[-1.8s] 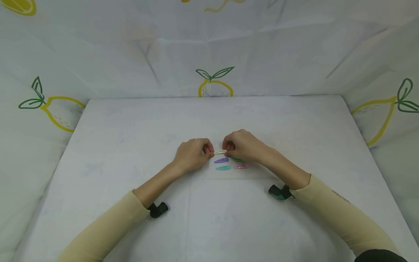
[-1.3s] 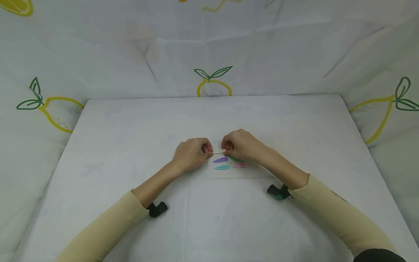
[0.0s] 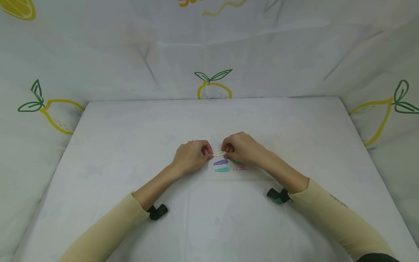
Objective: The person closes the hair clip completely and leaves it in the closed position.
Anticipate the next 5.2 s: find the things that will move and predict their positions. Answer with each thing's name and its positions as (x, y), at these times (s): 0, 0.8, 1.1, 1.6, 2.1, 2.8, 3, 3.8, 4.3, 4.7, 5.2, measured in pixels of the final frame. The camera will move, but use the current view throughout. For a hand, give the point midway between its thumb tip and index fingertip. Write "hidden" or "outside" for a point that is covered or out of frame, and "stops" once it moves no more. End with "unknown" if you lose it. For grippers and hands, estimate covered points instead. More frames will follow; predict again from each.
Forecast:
left hand: (216, 156) (217, 156) (219, 153) (225, 150) (231, 147) (239, 141) (240, 140) (240, 144) (236, 143) (234, 143) (231, 146)
right hand: (229, 155) (229, 155) (231, 151) (236, 144) (242, 141) (248, 142) (249, 142) (250, 142) (247, 141) (244, 141) (242, 143)

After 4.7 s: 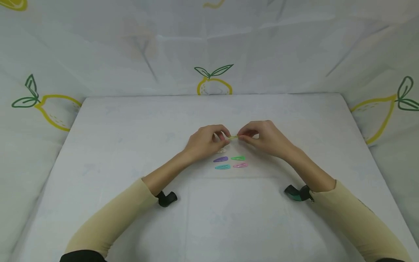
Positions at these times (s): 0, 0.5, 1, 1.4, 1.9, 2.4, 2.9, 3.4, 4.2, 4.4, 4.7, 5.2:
yellow snap hair clip: (234, 137) (232, 139) (232, 144) (233, 143) (233, 142) (233, 142) (236, 141) (238, 141) (238, 144) (238, 145) (238, 147) (238, 149)
left hand: (234, 140) (232, 143) (232, 146) (232, 144) (233, 143) (234, 144) (235, 145) (235, 146) (235, 149) stops
right hand: (245, 138) (243, 141) (243, 147) (244, 146) (244, 146) (244, 144) (246, 144) (247, 145) (249, 148) (248, 149) (248, 151) (248, 153)

